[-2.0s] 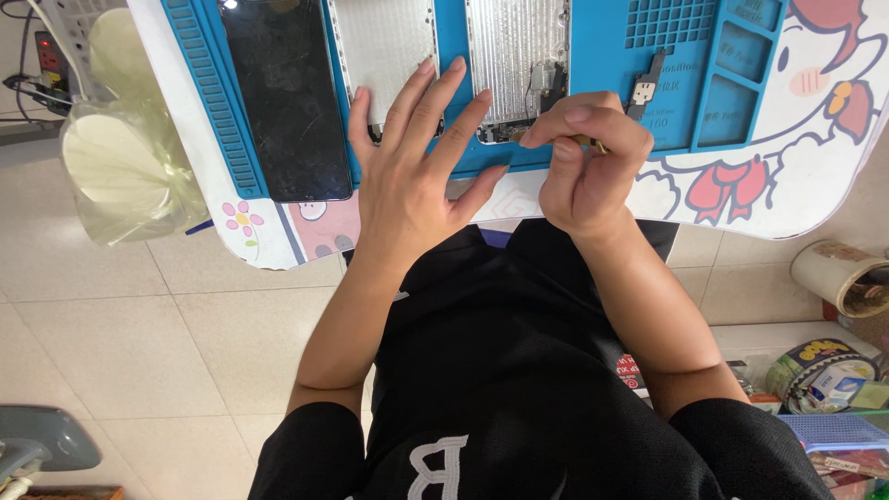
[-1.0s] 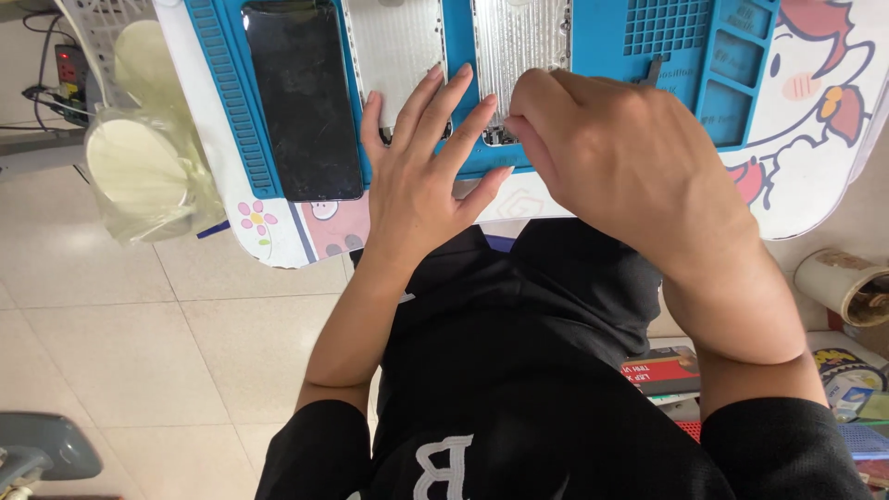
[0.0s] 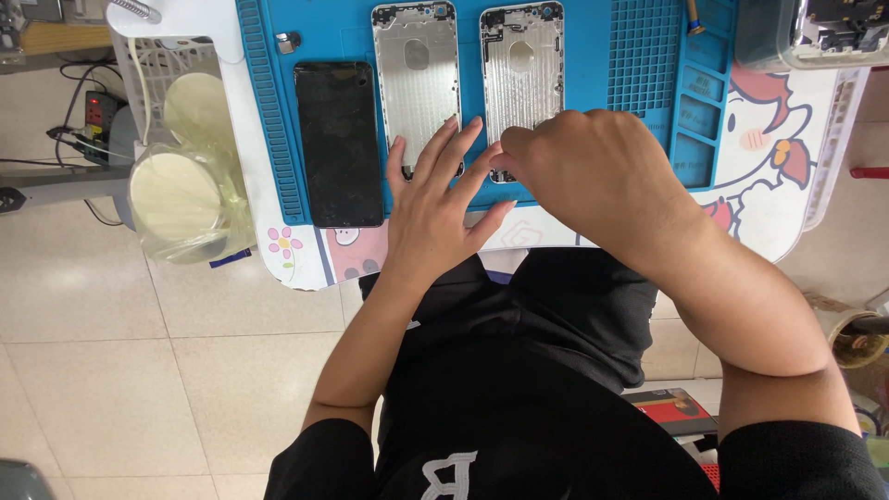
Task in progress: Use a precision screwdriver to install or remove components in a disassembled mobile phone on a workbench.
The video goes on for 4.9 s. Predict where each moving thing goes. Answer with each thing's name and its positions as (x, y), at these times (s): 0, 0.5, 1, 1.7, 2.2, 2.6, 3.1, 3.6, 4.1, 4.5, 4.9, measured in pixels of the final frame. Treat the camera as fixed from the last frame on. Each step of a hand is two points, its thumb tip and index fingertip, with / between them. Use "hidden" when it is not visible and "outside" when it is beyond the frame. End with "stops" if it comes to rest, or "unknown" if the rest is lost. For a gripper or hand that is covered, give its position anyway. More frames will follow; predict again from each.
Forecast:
gold precision screwdriver: hidden hidden hidden hidden (573, 165) (584, 178) (577, 176) (575, 177) (573, 187) (568, 190) (566, 190)
left hand: (513, 208)/(499, 155) (512, 206)/(495, 163) (512, 206)/(495, 162) (512, 205)/(500, 151) (514, 202)/(501, 148) (513, 201)/(499, 146) (515, 200)/(499, 147) (514, 202)/(499, 146) (507, 201)/(499, 166) (503, 199)/(497, 183) (498, 193)/(493, 189)
right hand: (507, 173)/(542, 165) (519, 179)/(504, 156) (536, 177)/(518, 152) (528, 167)/(548, 168) (544, 175)/(551, 163) (576, 169)/(577, 165) (560, 167)/(572, 168) (558, 169)/(570, 168) (558, 183)/(571, 174) (549, 194)/(564, 180) (545, 190)/(561, 181)

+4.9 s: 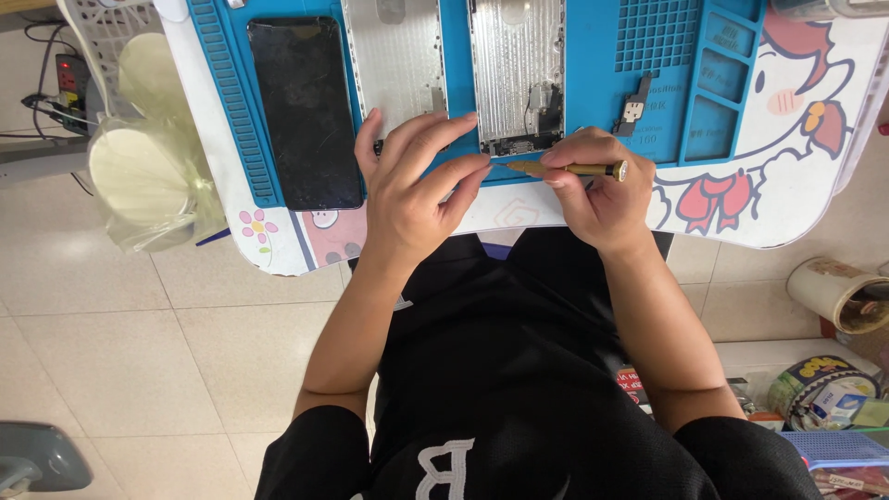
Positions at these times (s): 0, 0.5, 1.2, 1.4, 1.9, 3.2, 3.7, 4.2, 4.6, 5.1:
gold precision screwdriver: (567, 169) (580, 162) (575, 167) (578, 167) (604, 133) (577, 120) (572, 121) (583, 118) (564, 96) (537, 93)
left hand: (490, 173)/(484, 169) (469, 171)/(462, 178) (461, 166)/(464, 163) (455, 167)/(464, 158) (463, 173)/(469, 156) (469, 166)/(470, 154) stops
right hand: (543, 170)/(562, 159) (568, 163)/(579, 149) (561, 166)/(575, 154) (567, 166)/(577, 153) (550, 150)/(552, 160) (509, 159)/(531, 155) (516, 157)/(525, 154) (515, 162)/(537, 157) (521, 147)/(546, 154) (537, 142)/(537, 158)

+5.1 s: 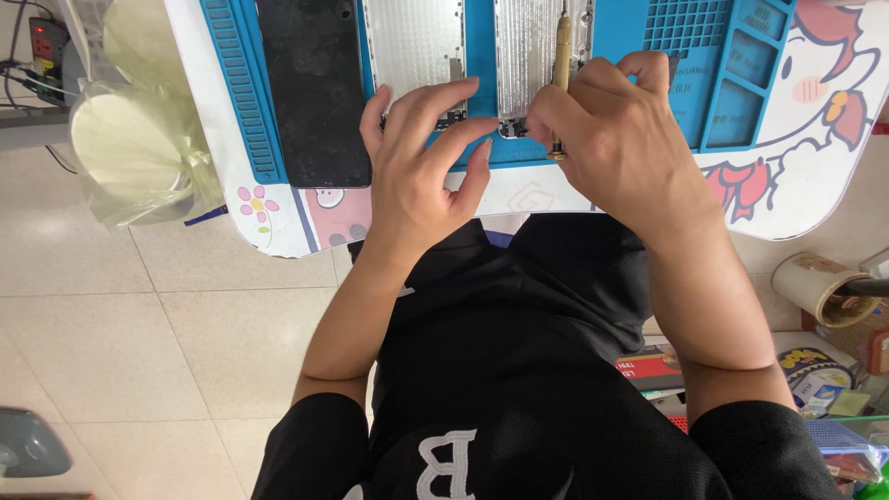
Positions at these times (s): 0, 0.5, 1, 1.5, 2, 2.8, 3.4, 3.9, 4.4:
gold precision screwdriver: (561, 69) (560, 68) (573, 70) (653, 79) (654, 116) (651, 115) (648, 114) (641, 117) (628, 118)
small silver metal bracket: hidden hidden hidden (566, 120) (609, 113) (609, 113) (609, 113) hidden hidden
left hand: (486, 148)/(490, 133) (490, 155)/(506, 131) (490, 153)/(506, 129) (506, 164)/(515, 139) (528, 163)/(522, 147) (529, 159)/(519, 130) (528, 131)/(516, 136) (524, 119)/(510, 125) (484, 142)/(468, 142)
right hand: (558, 122)/(558, 138) (552, 126)/(547, 131) (547, 132)/(555, 136) (566, 113)/(597, 126) (643, 158)/(616, 134) (639, 167)/(615, 142) (630, 164)/(610, 140) (622, 157)/(597, 141) (608, 159)/(588, 142)

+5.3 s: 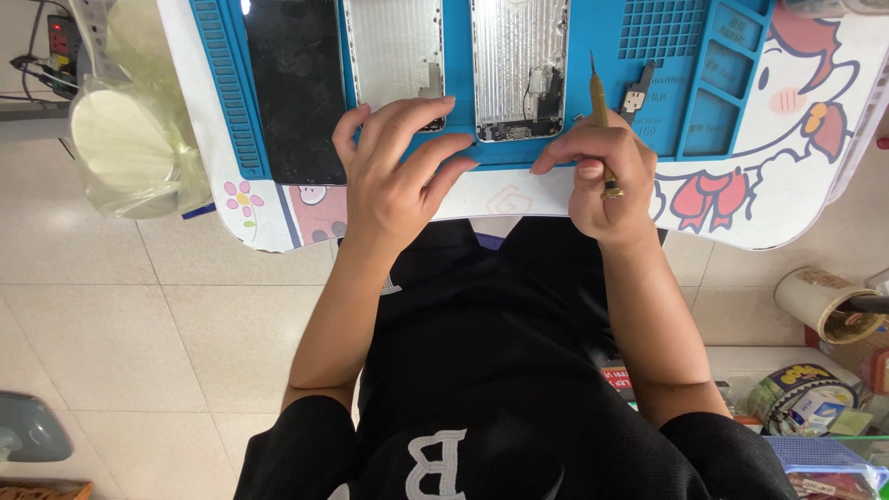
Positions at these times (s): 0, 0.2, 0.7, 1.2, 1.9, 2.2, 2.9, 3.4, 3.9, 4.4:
gold precision screwdriver: (601, 119) (609, 146) (597, 114) (579, 132) (559, 135) (536, 139) hidden hidden hidden hidden
left hand: (474, 164)/(463, 148) (475, 163)/(461, 130) (503, 166)/(494, 85) (506, 162)/(500, 95) (509, 163)/(497, 108) (507, 163)/(495, 107) (505, 164)/(496, 108) stops
right hand: (581, 159)/(567, 145) (612, 197)/(583, 151) (583, 124)/(571, 99) (558, 117)/(552, 119) (524, 124)/(533, 124) (499, 134)/(519, 123) (502, 130)/(538, 119) (493, 128)/(527, 123) (513, 120)/(556, 108) (516, 129)/(521, 109)

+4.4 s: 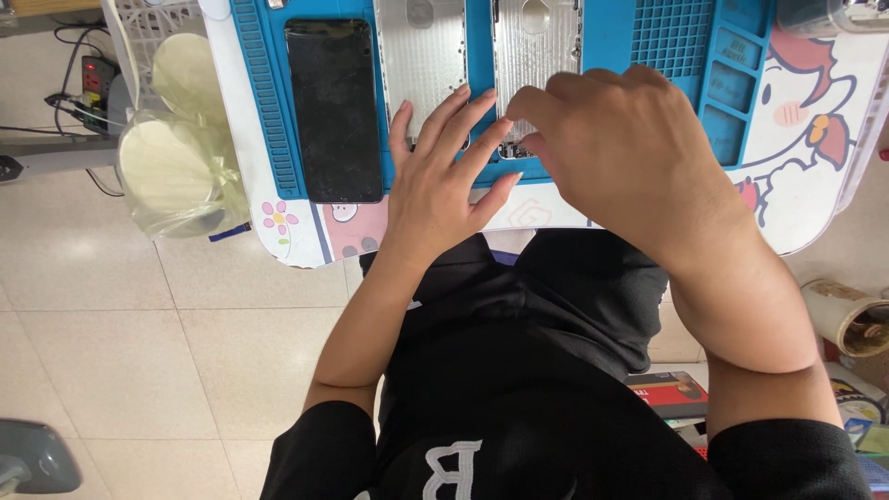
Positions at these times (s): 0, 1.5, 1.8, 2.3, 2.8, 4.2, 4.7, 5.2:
gold precision screwdriver: hidden (597, 131) (603, 136) (598, 156) (588, 151) (591, 158) (581, 168) (576, 169)
left hand: (517, 176)/(507, 129) (514, 173)/(508, 127) (512, 169)/(506, 131) (511, 168)/(505, 132) (513, 167)/(507, 130) (470, 168)/(466, 168) (437, 169)/(434, 173) (466, 165)/(457, 166)
right hand: (528, 139)/(533, 121) (585, 134)/(592, 109) (588, 127)/(595, 126) (594, 149)/(592, 149) (598, 146)/(592, 140) (605, 156)/(594, 149) (594, 160)/(586, 156) (586, 165)/(579, 162)

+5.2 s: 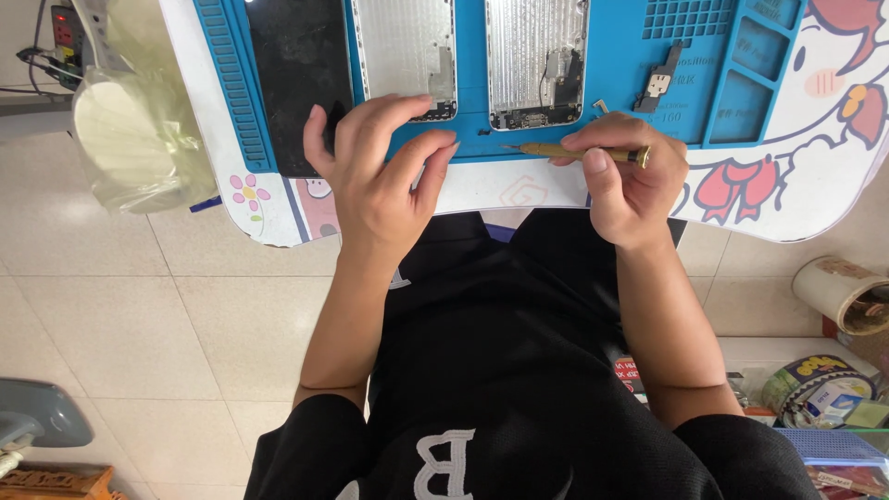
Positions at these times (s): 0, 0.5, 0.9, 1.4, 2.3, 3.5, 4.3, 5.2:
gold precision screwdriver: (581, 151) (581, 153) (580, 153) (579, 154) (668, 133) (654, 130) (654, 131) (540, 174)
left hand: (458, 146)/(448, 147) (474, 136)/(466, 135) (476, 142)/(471, 138) (470, 138)/(468, 135) (441, 171)/(469, 148) (461, 181)/(483, 165) (500, 181)/(510, 153) (471, 209)/(475, 198)
right hand: (592, 148)/(584, 143) (592, 147)/(585, 144) (589, 148)/(583, 145) (588, 149)/(582, 145) (709, 135)/(678, 127) (700, 120)/(659, 124) (695, 121)/(656, 125) (530, 172)/(528, 156)

